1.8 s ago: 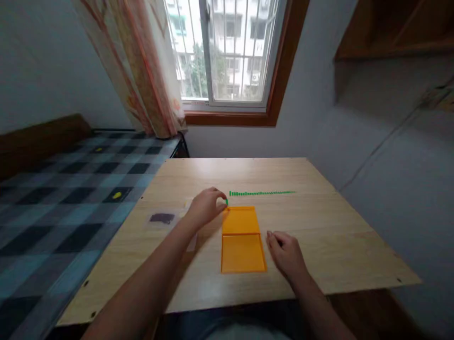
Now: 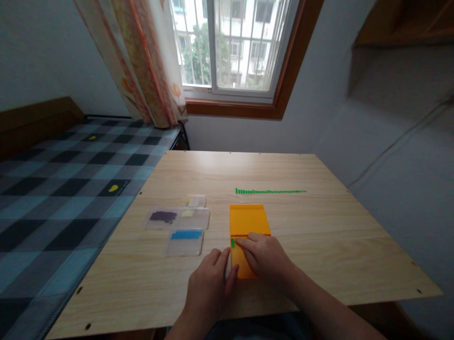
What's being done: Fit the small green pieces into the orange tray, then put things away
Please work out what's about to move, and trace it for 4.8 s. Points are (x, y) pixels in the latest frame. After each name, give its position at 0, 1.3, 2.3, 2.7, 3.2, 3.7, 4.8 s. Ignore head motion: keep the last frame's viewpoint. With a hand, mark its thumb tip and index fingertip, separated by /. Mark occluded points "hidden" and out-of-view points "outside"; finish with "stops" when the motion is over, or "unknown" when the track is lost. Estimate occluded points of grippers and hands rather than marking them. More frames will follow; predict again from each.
long green piece: (236, 191) (236, 191) (235, 189) (233, 192) (243, 250) (238, 245) (235, 241)
right hand: (244, 248)/(235, 243) (241, 245)/(234, 243) (237, 191)/(235, 189) (234, 196)/(233, 191) (244, 255)/(241, 249) (243, 252)/(244, 257) (241, 246)/(240, 249)

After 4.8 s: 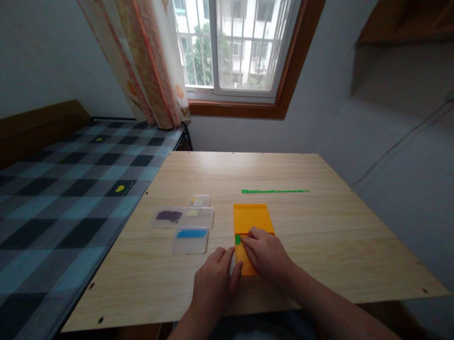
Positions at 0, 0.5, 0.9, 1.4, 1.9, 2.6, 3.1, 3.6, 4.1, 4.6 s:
small green piece: (243, 191) (243, 191) (243, 191) (242, 190) (253, 240) (249, 250) (243, 239) stops
right hand: (245, 244)/(244, 247) (250, 231)/(246, 233) (250, 191)/(247, 189) (243, 192)/(241, 192) (257, 240)/(253, 239) (252, 254)/(253, 259) (250, 244)/(245, 246) stops

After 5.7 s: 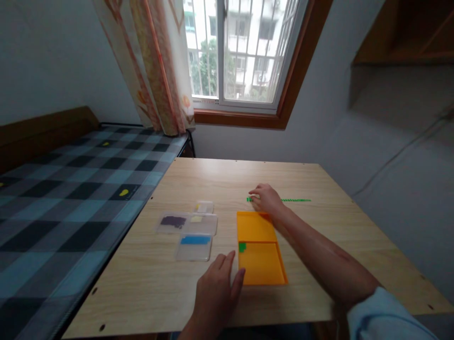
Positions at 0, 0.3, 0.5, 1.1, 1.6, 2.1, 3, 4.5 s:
small green piece: (248, 199) (247, 199) (247, 200) (254, 255) (252, 251) (248, 246) stops
small green piece: hidden hidden hidden (251, 199) (251, 199) (251, 199) (251, 199) (256, 251)
right hand: (251, 197)/(249, 195) (248, 199)/(247, 199) (248, 201)/(247, 201) (256, 257)/(253, 257) (255, 253)/(253, 259) (254, 249)/(250, 252) (256, 234)/(252, 236) (258, 254)/(257, 257)

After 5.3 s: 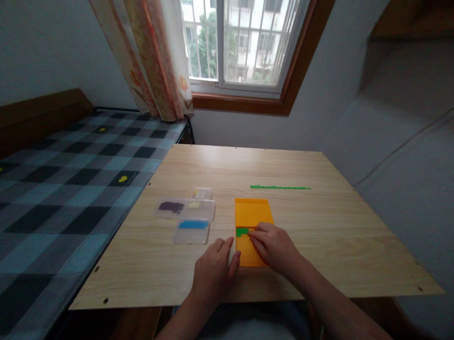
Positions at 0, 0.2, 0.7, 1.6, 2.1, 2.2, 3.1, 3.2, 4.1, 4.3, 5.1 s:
small green piece: (251, 187) (251, 187) (251, 187) (251, 187) (252, 189) (250, 193) hidden hidden (246, 237) stops
left hand: (232, 251)/(232, 240) (233, 251)/(233, 240) (234, 251)/(232, 241) (231, 251)/(231, 240) (233, 252)/(232, 240) (233, 251)/(232, 239) (273, 268)/(262, 266) (255, 230)/(252, 221) (241, 258)/(247, 218) stops
right hand: (253, 237)/(249, 240) (254, 235)/(248, 237) (253, 235)/(249, 238) (254, 185)/(252, 183) (251, 188)/(250, 189) (251, 192)/(249, 193) (251, 244)/(252, 247) (252, 243)/(252, 246) (252, 240)/(250, 243) (251, 240)/(250, 243) (266, 215)/(259, 214)

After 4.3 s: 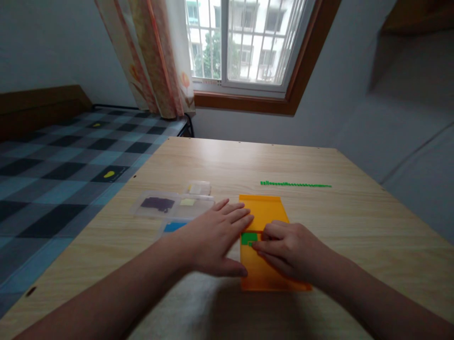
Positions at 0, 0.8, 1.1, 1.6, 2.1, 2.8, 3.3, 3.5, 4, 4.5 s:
small green piece: (262, 183) (262, 183) (262, 183) (262, 183) (259, 181) (263, 213) (269, 249) (259, 247) (255, 243) (256, 243)
left hand: (247, 276)/(256, 221) (248, 274)/(255, 221) (253, 271)/(254, 225) (254, 271)/(254, 229) (252, 267)/(251, 230) (255, 273)/(258, 234) (253, 278)/(258, 233) stops
right hand: (261, 250)/(259, 255) (283, 215)/(272, 213) (291, 190)/(282, 182) (266, 179)/(263, 176) (259, 180)/(257, 179) (273, 250)/(266, 257) (272, 251)/(270, 257) (266, 251)/(258, 253) (266, 248)/(259, 251) (267, 247)/(261, 251)

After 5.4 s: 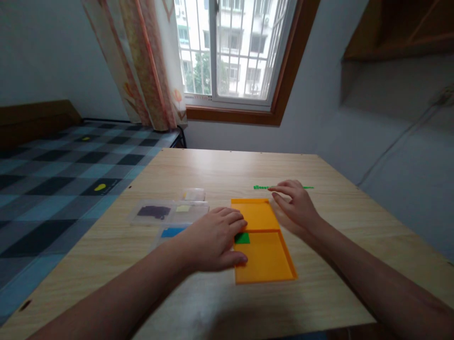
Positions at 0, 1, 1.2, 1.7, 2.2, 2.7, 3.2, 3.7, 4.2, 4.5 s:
small green piece: (255, 188) (255, 188) (254, 190) (259, 244) (259, 243) (254, 239) (251, 236) stops
left hand: (251, 264)/(249, 232) (244, 258)/(245, 227) (243, 261)/(245, 228) (247, 271)/(247, 229) (245, 270)/(247, 229) (244, 275)/(248, 232) (245, 276)/(247, 233) (246, 275)/(248, 233) (246, 271)/(247, 232) (245, 270)/(246, 231)
right hand: (274, 193)/(268, 192) (254, 190)/(251, 189) (255, 190)/(253, 189) (262, 245)/(257, 249) (262, 242)/(259, 250) (259, 242)/(258, 250) (257, 240)/(255, 247) (257, 237)/(253, 240) (270, 190)/(265, 189) (261, 189)/(257, 184)

